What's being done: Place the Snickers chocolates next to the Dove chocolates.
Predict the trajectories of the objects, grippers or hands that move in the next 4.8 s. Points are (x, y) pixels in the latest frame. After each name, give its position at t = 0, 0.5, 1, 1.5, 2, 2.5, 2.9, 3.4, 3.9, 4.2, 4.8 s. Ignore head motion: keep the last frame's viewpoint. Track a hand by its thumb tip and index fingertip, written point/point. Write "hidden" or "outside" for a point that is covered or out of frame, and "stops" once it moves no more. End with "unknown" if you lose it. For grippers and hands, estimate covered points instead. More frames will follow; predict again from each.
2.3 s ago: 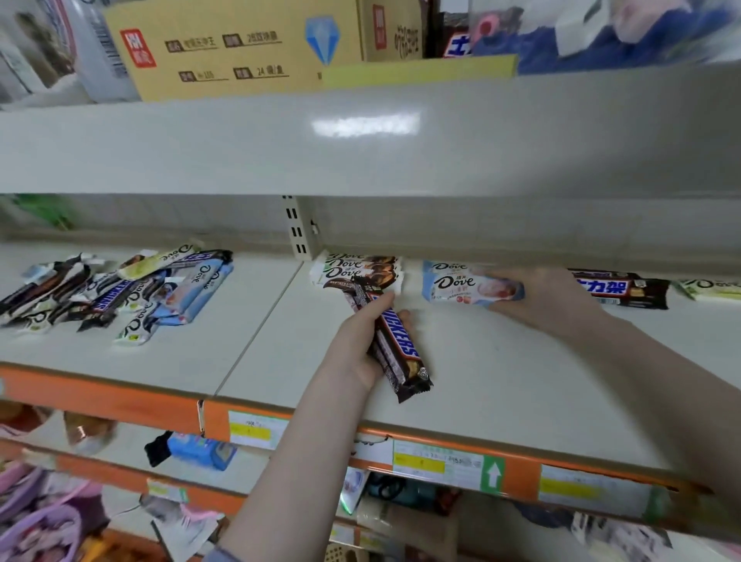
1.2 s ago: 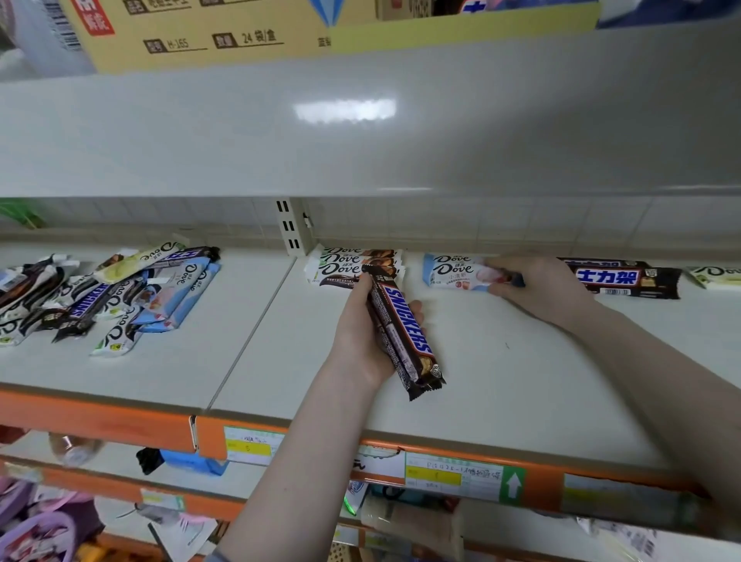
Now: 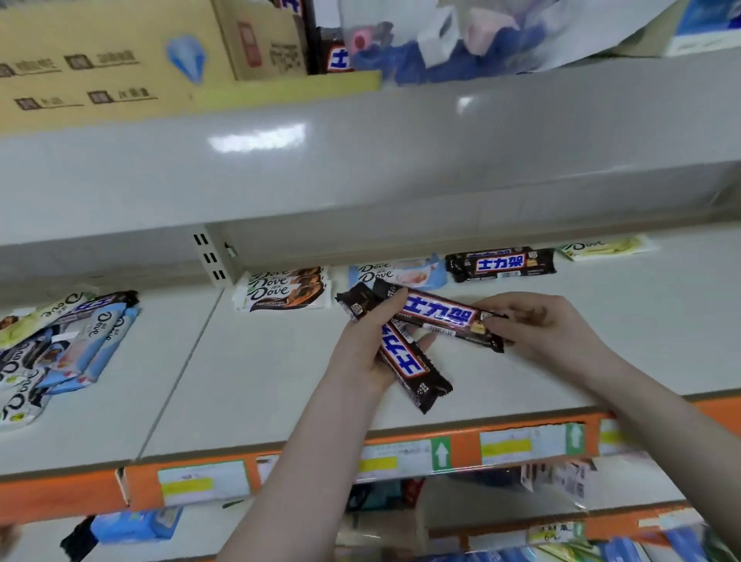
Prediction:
brown Snickers bar: (440, 313) (531, 305) (510, 275) (507, 277) stops
brown Snickers bar: (397, 350) (490, 348) (458, 337) (456, 333) (457, 335) (457, 300) (494, 303) (507, 326) (510, 292) stops
left hand: (415, 298)/(413, 302) (513, 294)/(514, 300) (466, 284)/(473, 294) (470, 285)/(473, 289) (468, 283)/(474, 290) (419, 253)/(454, 248) (523, 302)/(521, 287) (539, 333)/(543, 310) (490, 290)/(485, 273) (488, 297)/(485, 276) (506, 298)/(487, 266)
right hand: (485, 319)/(473, 306) (573, 328)/(563, 292) (550, 282)/(540, 258) (542, 280)/(532, 258) (538, 285)/(528, 262) (537, 287)/(527, 283) (552, 298)/(546, 287) (550, 277)/(545, 262) (574, 285)/(578, 281) (568, 280)/(568, 276) (549, 292)/(539, 263)

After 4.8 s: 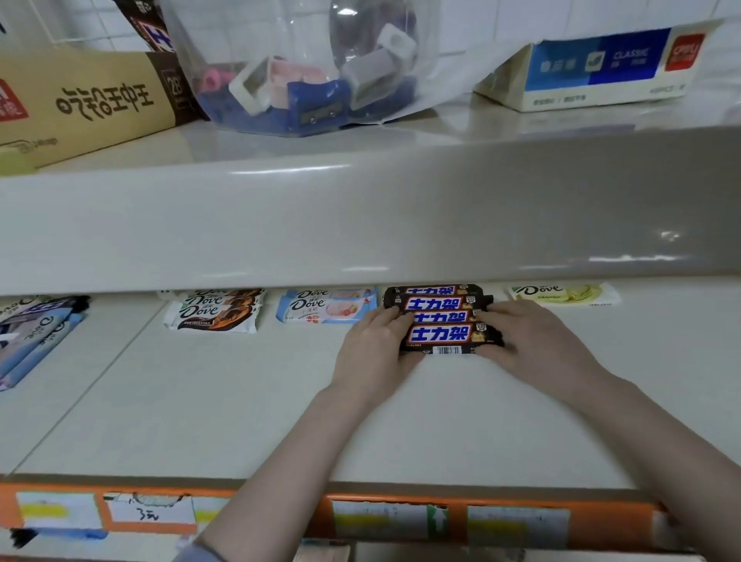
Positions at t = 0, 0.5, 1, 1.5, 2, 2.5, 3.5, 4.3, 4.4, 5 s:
brown Snickers bar: (443, 336) (462, 334) stops
light blue Dove bar: (29, 338) (29, 338) (29, 338) (16, 348) (40, 343) (14, 353) outside (304, 363) (301, 363) (298, 328)
light blue Dove bar: (41, 351) (41, 351) (41, 351) (41, 351) (41, 351) (23, 390) outside (224, 362) (221, 360) (218, 361)
pale yellow Dove bar: (1, 314) (1, 314) (1, 314) (1, 315) (62, 300) (26, 321) (35, 403) (206, 363) (205, 363) (205, 369)
left hand: (423, 344)/(413, 307) (225, 393)/(195, 354) outside outside (24, 314)/(4, 306) outside outside/(13, 369) (227, 345)/(231, 339) (224, 346)/(228, 337) (217, 345)/(216, 340)
right hand: (473, 342)/(473, 308) (295, 398)/(307, 369) outside/(7, 388) outside/(24, 363) (12, 350)/(41, 341) (4, 359)/(3, 359) outside (319, 358)/(323, 341) (310, 378)/(317, 348) (346, 340)/(336, 323)

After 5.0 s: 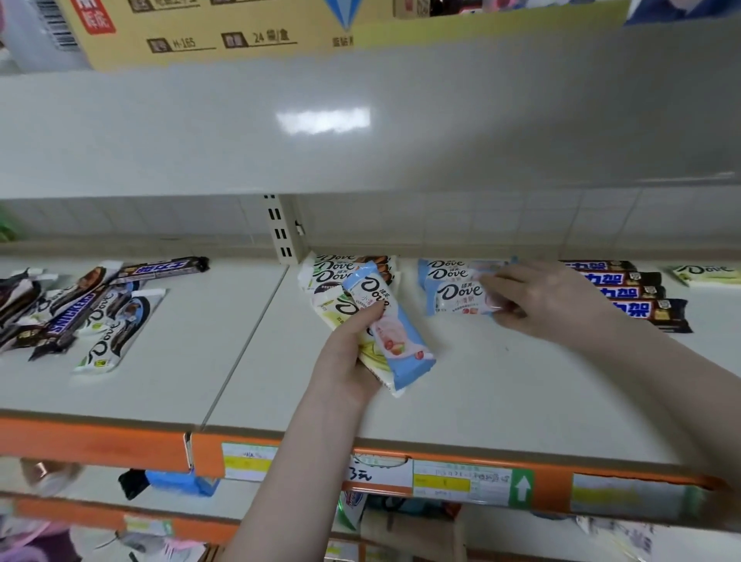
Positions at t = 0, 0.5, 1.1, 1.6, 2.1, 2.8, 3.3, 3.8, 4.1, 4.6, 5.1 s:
light blue Dove bar: (389, 324) (389, 325) (388, 325) (400, 321) (435, 326) (460, 305) stops
pale yellow Dove bar: (357, 334) (356, 331) (356, 331) (362, 335) (368, 340) (386, 349) (385, 351) (397, 352) (437, 344) (604, 409) outside
left hand: (390, 308)/(390, 302) (390, 306)/(393, 300) (390, 306)/(390, 299) (394, 306)/(397, 295) (401, 316)/(396, 307) (391, 310)/(401, 317) (390, 313)/(400, 319) (376, 303)/(411, 311) (398, 300)/(435, 289) (550, 381)/(537, 371) outside
right hand: (508, 311)/(498, 293) (492, 303)/(491, 288) (484, 296)/(483, 285) (465, 303)/(469, 312) (467, 320)/(453, 298) (481, 326)/(476, 292) (485, 317)/(478, 288) (488, 302)/(486, 282) (499, 354)/(489, 348) (650, 415)/(633, 381) outside

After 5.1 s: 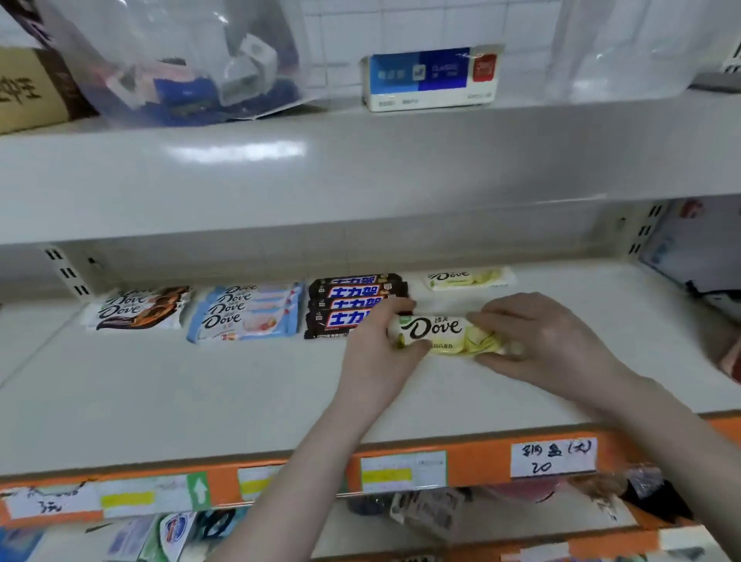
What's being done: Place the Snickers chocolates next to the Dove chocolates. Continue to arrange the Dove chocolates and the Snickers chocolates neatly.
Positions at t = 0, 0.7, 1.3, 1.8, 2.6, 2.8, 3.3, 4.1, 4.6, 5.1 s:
pale yellow Dove bar: (452, 334) (482, 287) stops
left hand: (423, 340)/(417, 302) (460, 300)/(452, 270) (457, 296)/(441, 276) (305, 397)/(281, 360) outside outside outside outside outside outside
right hand: (489, 360)/(479, 320) (502, 300)/(494, 275) (503, 297)/(495, 282) (393, 374)/(395, 350) outside outside outside outside outside outside

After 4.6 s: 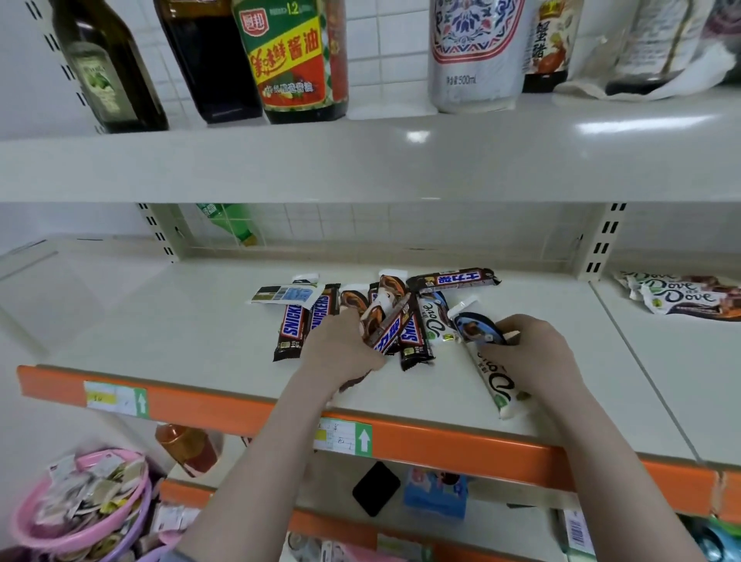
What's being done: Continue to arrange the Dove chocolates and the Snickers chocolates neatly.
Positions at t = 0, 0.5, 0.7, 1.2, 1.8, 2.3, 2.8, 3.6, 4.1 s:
white and blue Dove dark chocolate bar: (490, 359) (519, 352) (566, 359) outside outside outside outside outside outside
brown Snickers bar: (389, 328) (382, 322) (423, 337) (726, 331) outside outside outside outside outside
white and brown Dove bar: (373, 319) (386, 403) (428, 425) (726, 432) outside outside outside outside outside
left hand: (376, 356)/(358, 330) (419, 352)/(416, 336) (469, 360)/(455, 344) outside outside outside outside outside outside
right hand: (476, 340)/(485, 329) (531, 349)/(550, 344) (582, 363)/(622, 373) outside outside outside outside outside outside

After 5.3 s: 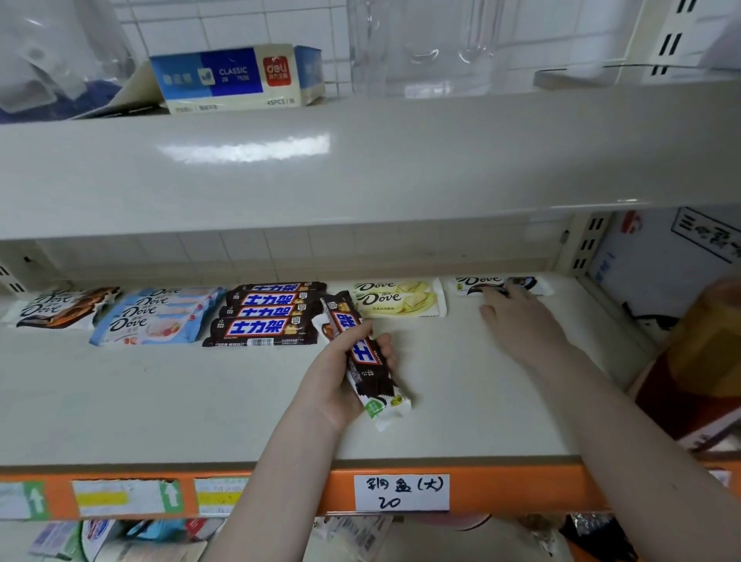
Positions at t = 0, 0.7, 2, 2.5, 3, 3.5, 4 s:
brown Snickers bar: (358, 345) (403, 361) (261, 344) (266, 346) (266, 345) (272, 344) (229, 348)
white and brown Dove bar: (384, 406) (378, 335) (169, 347) (177, 348) (166, 351) (152, 347) (112, 399)
left hand: (379, 325)/(379, 333) (414, 329)/(423, 354) (212, 341)/(204, 327) (213, 340)/(207, 328) (195, 336)/(192, 333) (172, 298)/(179, 314) (150, 377)/(166, 373)
right hand: (488, 302)/(485, 285) (453, 293)/(441, 282) (296, 339)/(291, 326) (303, 338)/(299, 324) (305, 336)/(301, 325) (302, 327)/(307, 314) (170, 328)/(147, 336)

